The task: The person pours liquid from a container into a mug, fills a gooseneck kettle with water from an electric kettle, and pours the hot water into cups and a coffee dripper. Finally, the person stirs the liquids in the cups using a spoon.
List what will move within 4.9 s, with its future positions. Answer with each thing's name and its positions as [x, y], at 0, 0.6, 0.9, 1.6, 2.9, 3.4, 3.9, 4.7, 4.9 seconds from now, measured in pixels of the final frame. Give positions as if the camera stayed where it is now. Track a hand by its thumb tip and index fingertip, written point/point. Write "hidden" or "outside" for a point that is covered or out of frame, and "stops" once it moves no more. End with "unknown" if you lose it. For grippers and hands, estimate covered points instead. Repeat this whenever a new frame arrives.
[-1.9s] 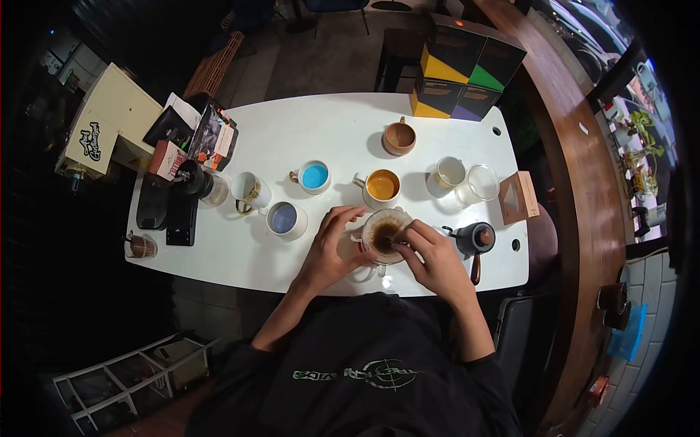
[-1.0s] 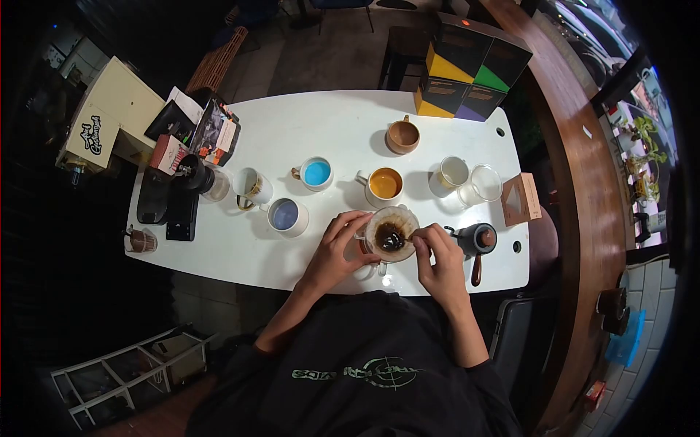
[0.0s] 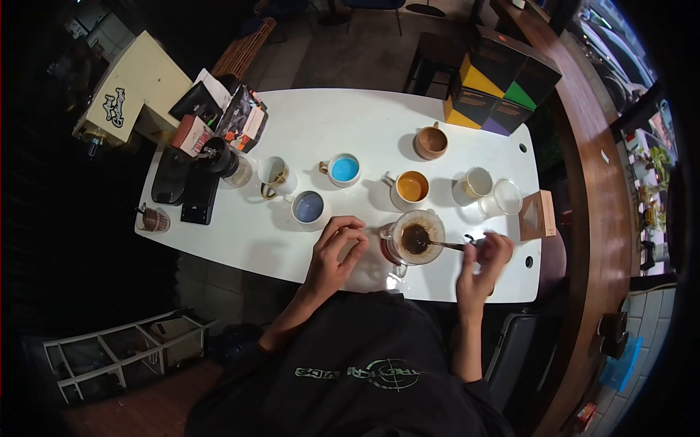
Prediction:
left hand: [373, 251]/[364, 236] [261, 222]/[293, 214] [260, 226]/[296, 209] [497, 399]/[478, 401] [544, 428]/[527, 433] [542, 430]/[525, 434] [538, 427]/[521, 433] [411, 391]/[400, 403] [347, 367]/[342, 380]
right hand: [471, 246]/[479, 239] [292, 303]/[287, 276] [281, 305]/[277, 272] [496, 429]/[506, 424] unknown

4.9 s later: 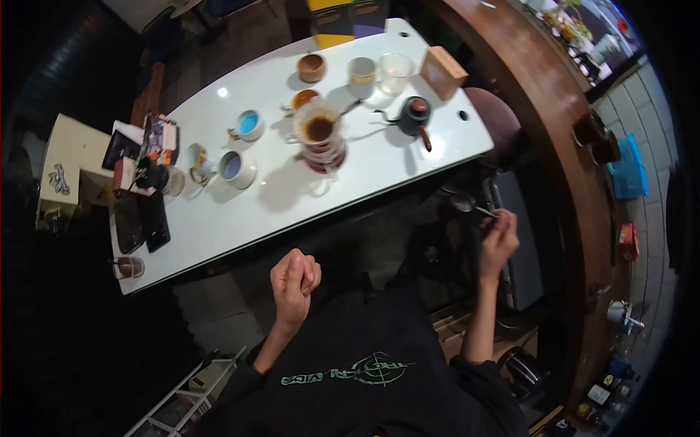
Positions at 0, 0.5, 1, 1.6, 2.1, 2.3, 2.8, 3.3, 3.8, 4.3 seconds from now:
long silver spoon: [479, 209] [517, 175] [206, 157] [216, 163] [215, 164] [210, 147] [227, 117] stops
left hand: [293, 255]/[304, 279] [179, 245]/[190, 256] [223, 195]/[211, 188] [237, 191]/[222, 177] stops
right hand: [503, 214]/[495, 214] [561, 237]/[553, 222] [221, 164]/[215, 159] [219, 170]/[217, 165] [219, 167]/[216, 162] [217, 152]/[213, 148] [233, 114]/[232, 112] [232, 111]/[232, 112] stops

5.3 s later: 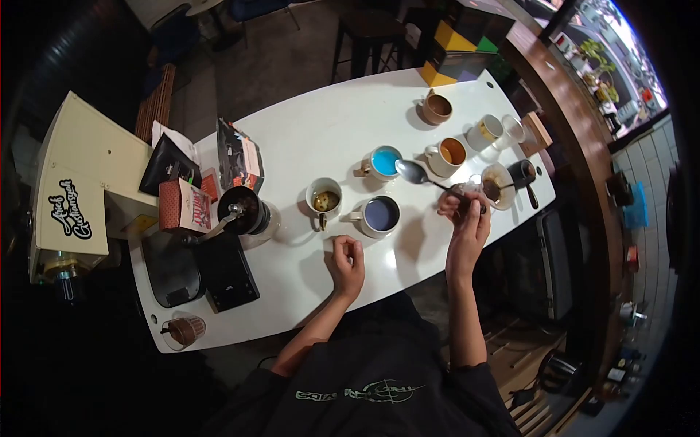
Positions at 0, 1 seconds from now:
long silver spoon: [435, 184] [586, 341]
left hand: [360, 242]/[354, 242] [546, 317]/[539, 320]
right hand: [477, 202]/[466, 195] [588, 363]/[587, 358]

